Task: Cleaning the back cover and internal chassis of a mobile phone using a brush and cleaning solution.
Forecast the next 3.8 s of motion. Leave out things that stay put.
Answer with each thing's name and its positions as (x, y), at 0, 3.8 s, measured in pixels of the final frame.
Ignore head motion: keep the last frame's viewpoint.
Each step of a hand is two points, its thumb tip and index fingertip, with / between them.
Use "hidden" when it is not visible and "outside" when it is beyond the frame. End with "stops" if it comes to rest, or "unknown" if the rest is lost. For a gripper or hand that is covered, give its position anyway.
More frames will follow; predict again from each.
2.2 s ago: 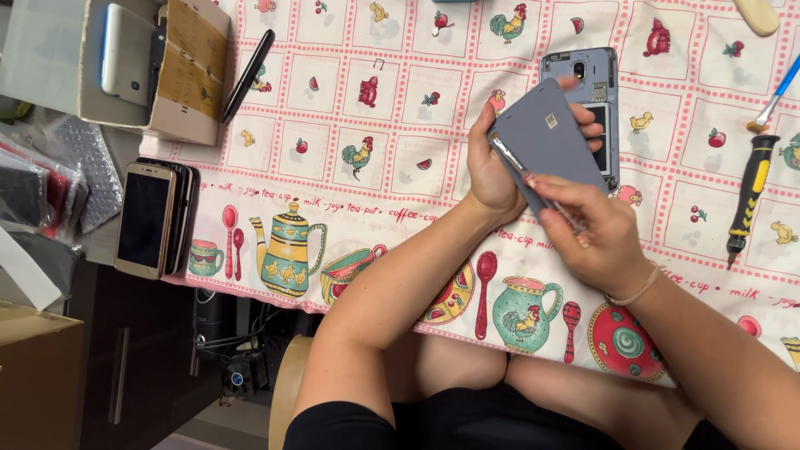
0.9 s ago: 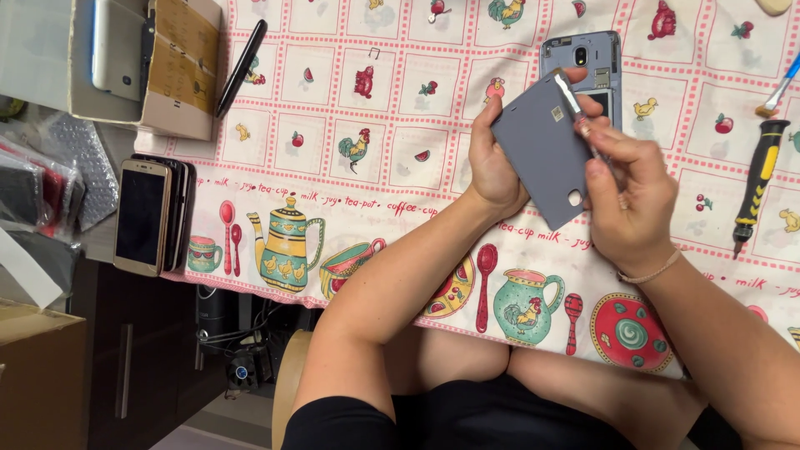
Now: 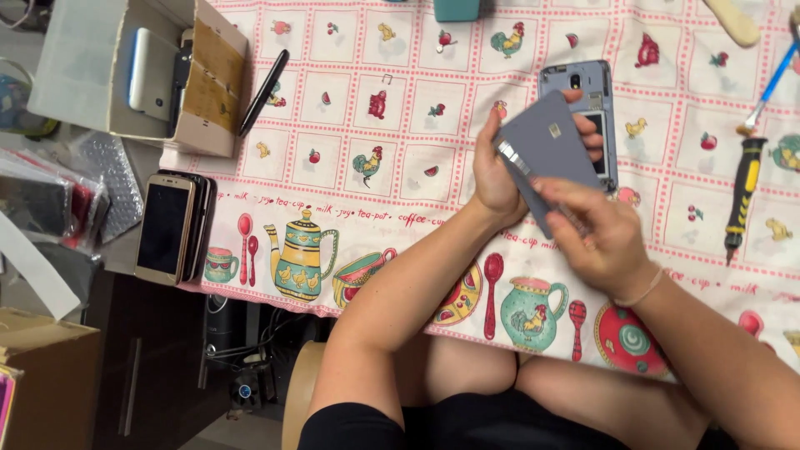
gray-blue phone back cover: (550, 156) (503, 112)
left hand: (497, 107)/(576, 98) (439, 72)/(506, 48)
right hand: (550, 215)/(549, 191) outside

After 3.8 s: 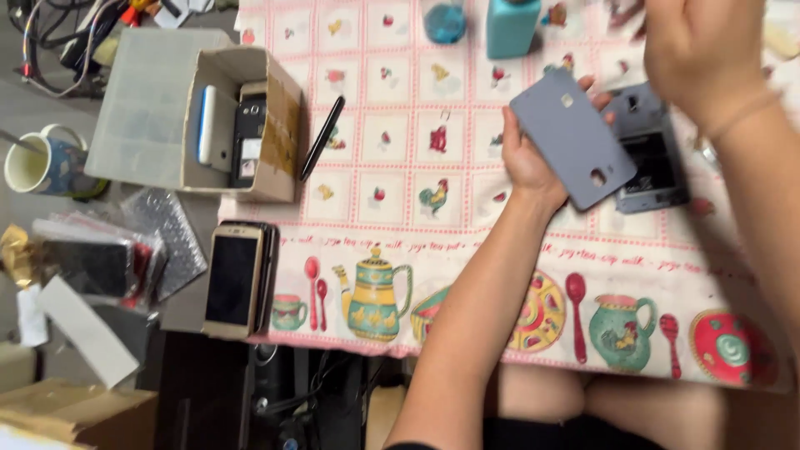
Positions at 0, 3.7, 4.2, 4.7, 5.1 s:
gray-blue phone back cover: (572, 138) (599, 165) stops
blue-handled double-ended brush: hidden hidden hidden (643, 134) (677, 220)
left hand: (502, 106)/(574, 79) (570, 105)/(592, 128) (569, 112)/(597, 129) (563, 113)/(580, 129) (569, 113)/(614, 126)

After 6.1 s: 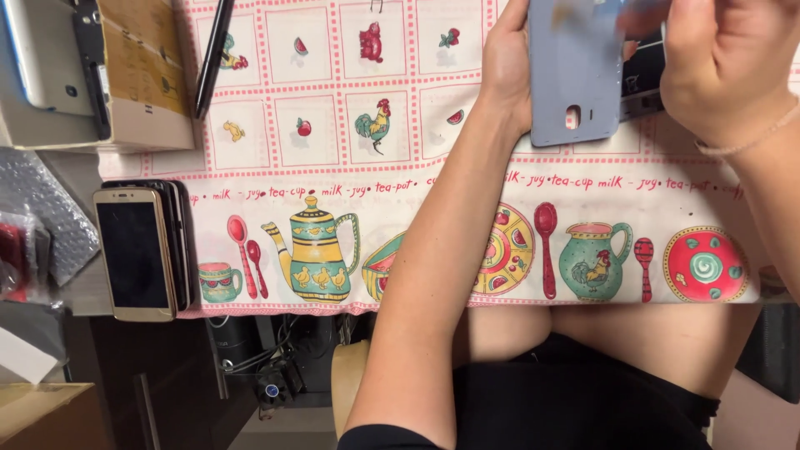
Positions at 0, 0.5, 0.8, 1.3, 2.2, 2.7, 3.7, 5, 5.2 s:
gray-blue phone back cover: (576, 63) (573, 44) (579, 46) (578, 44) (569, 52) (571, 58) (562, 53) (557, 48) (541, 37)
blue-handled double-ended brush: (689, 64) (700, 18) (684, 42) outside (724, 123) (713, 112) (683, 151) outside outside
left hand: outside/(592, 3) outside outside outside outside outside (460, 3)/outside (494, 21)/outside (471, 30)/outside

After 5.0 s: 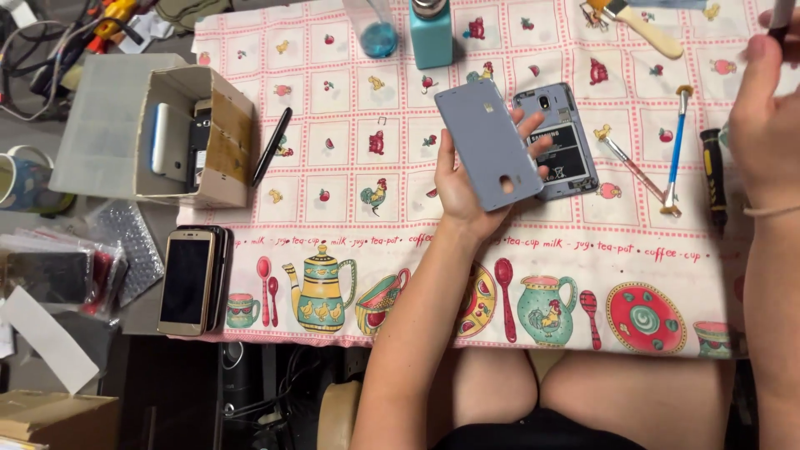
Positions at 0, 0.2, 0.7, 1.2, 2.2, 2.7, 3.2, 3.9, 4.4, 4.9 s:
gray-blue phone back cover: (489, 144) (477, 137) (466, 123) (463, 129) (456, 126) (458, 127) (461, 129) (463, 127) stops
long black-handled paintbrush: (780, 20) (698, 100) (662, 189) (624, 244) (599, 232) (577, 237) (570, 243) (558, 242) (581, 215) (564, 235)
left hand: (446, 128)/(519, 111) (431, 132)/(496, 105) (431, 129)/(503, 98) (422, 145)/(498, 105) (413, 134)/(487, 95) (416, 138)/(496, 99) (419, 140)/(504, 105) (422, 140)/(505, 111) stops
right hand: (763, 44)/(762, 63) (732, 58)/(732, 38) (595, 153)/(584, 153) (535, 198)/(531, 199) (549, 193)/(541, 182) (527, 212)/(521, 194) (537, 217)/(515, 195) (526, 215)/(507, 191) (544, 193)/(531, 167) (526, 212)/(511, 186)

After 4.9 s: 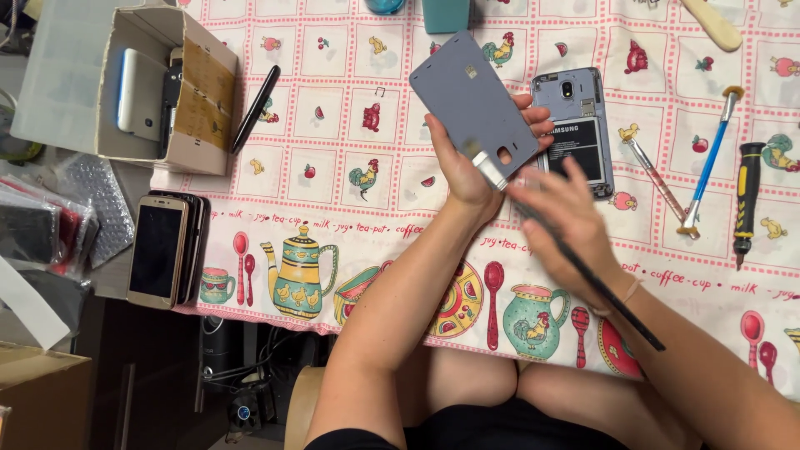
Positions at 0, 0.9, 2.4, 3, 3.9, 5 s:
gray-blue phone back cover: (475, 106) (484, 106) (486, 129) (500, 135) (504, 151) (520, 166)
long black-handled paintbrush: (566, 250) (577, 214) (572, 210) (561, 226) (552, 240) (569, 238)
left hand: (424, 117)/(526, 98) (445, 119)/(514, 79) (427, 120)/(532, 99) (439, 126)/(548, 108) (433, 116)/(500, 72) (459, 116)/(524, 91)
right hand: (527, 218)/(515, 186) (549, 190)/(542, 158) (556, 207)/(543, 169) (547, 218)/(535, 177) (533, 225)/(515, 191) (544, 220)/(529, 185)

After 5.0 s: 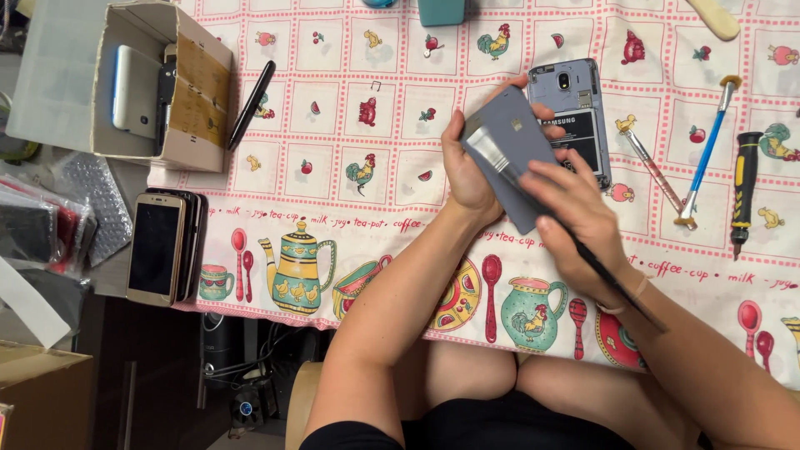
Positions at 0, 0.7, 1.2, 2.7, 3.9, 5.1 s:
gray-blue phone back cover: (519, 159) (513, 158) (517, 152) (510, 153) (505, 156) (501, 155)
long black-handled paintbrush: (569, 231) (580, 205) (549, 244) (548, 228) (572, 200) (565, 201)
left hand: (457, 110)/(522, 83) (452, 104)/(523, 79) (456, 108)/(519, 79) (443, 109)/(508, 76) (442, 108)/(503, 78) (443, 106)/(502, 81)
right hand: (544, 213)/(529, 178) (551, 197)/(548, 173) (521, 227)/(512, 200) (531, 220)/(518, 190) (547, 200)/(537, 172) (545, 199)/(539, 171)

